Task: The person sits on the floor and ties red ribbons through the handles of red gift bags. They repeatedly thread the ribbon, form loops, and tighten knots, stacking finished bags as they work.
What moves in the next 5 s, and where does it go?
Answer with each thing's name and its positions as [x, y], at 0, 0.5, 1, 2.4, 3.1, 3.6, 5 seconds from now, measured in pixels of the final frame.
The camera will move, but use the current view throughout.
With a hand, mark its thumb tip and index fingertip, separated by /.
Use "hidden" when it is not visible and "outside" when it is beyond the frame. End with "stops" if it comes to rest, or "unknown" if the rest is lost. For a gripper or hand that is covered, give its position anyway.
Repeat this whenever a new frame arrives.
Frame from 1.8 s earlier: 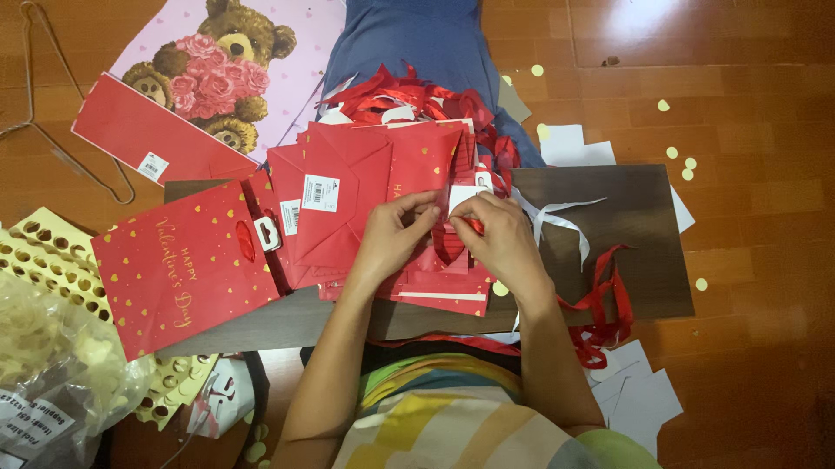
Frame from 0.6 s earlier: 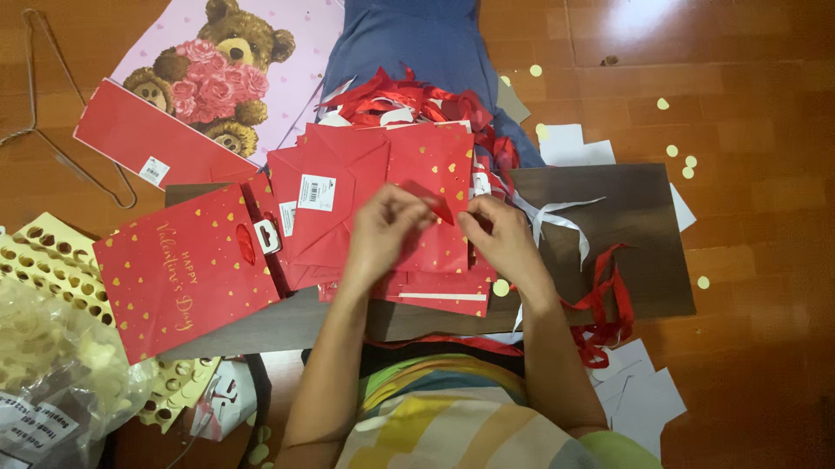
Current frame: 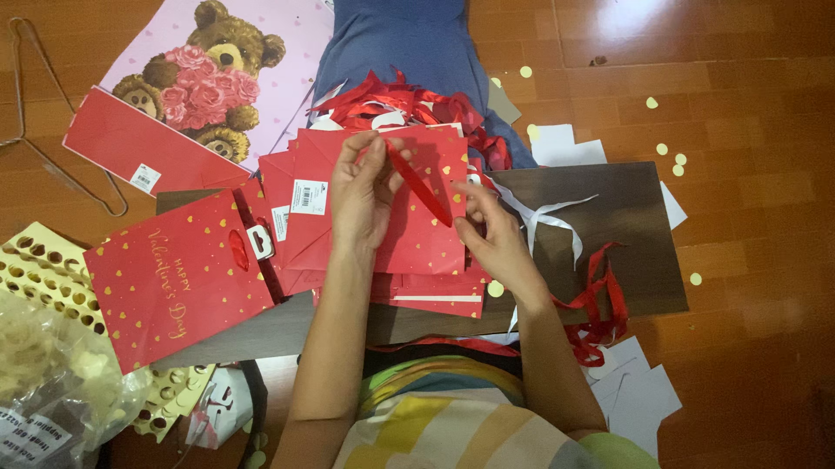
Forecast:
red Valentine's gift bag: [378, 201] [375, 200] [372, 198] [369, 200] [367, 200] [364, 197] [355, 206]
red ribbon: [419, 186] [434, 215] [425, 221] [429, 200] [443, 199] [454, 220] hidden
left hand: [376, 143]/[376, 137] [414, 146]/[426, 129] [436, 173]/[427, 159] [419, 165]/[425, 165] [428, 184]/[422, 168] [443, 224]/[426, 190] [369, 270]/[366, 242]
right hand: [456, 223]/[454, 186] [460, 231]/[446, 227] [453, 200]/[455, 169] [475, 168]/[471, 168] [511, 159]/[501, 158] [483, 192]/[477, 192] [462, 222]/[464, 155]

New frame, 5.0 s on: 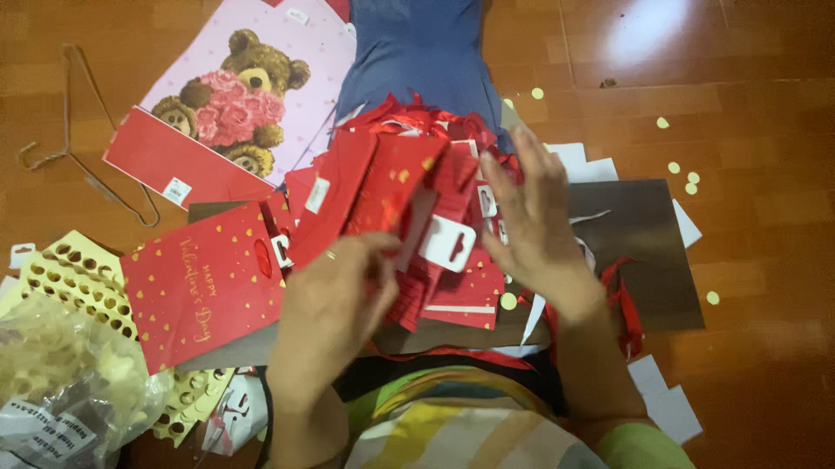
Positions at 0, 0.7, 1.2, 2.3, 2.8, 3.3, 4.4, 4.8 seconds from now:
red Valentine's gift bag: [378, 208] [431, 146] [425, 177] [444, 179] [444, 179] [444, 179] [408, 160] [402, 161]
red ribbon: [621, 297] [621, 297] [621, 297] [613, 276] [579, 268] [471, 267] [391, 233] [432, 263]
white ribbon: [581, 234] [581, 234] [581, 234] [581, 234] [582, 218] [502, 218] [552, 182] [552, 182]
left hand: [391, 270]/[389, 243] [462, 241]/[465, 216] [520, 222]/[520, 172] [586, 309]/[602, 275] [544, 251]/[566, 239] [399, 241]/[406, 214] [471, 209]/[463, 168] [443, 205]/[447, 191]
right hand: [480, 225]/[484, 159] [524, 188]/[507, 179] [521, 223]/[534, 186] [604, 291]/[615, 291] [583, 253]/[583, 251] [548, 199]/[532, 197] [521, 205]/[510, 201] [474, 201]/[475, 191]

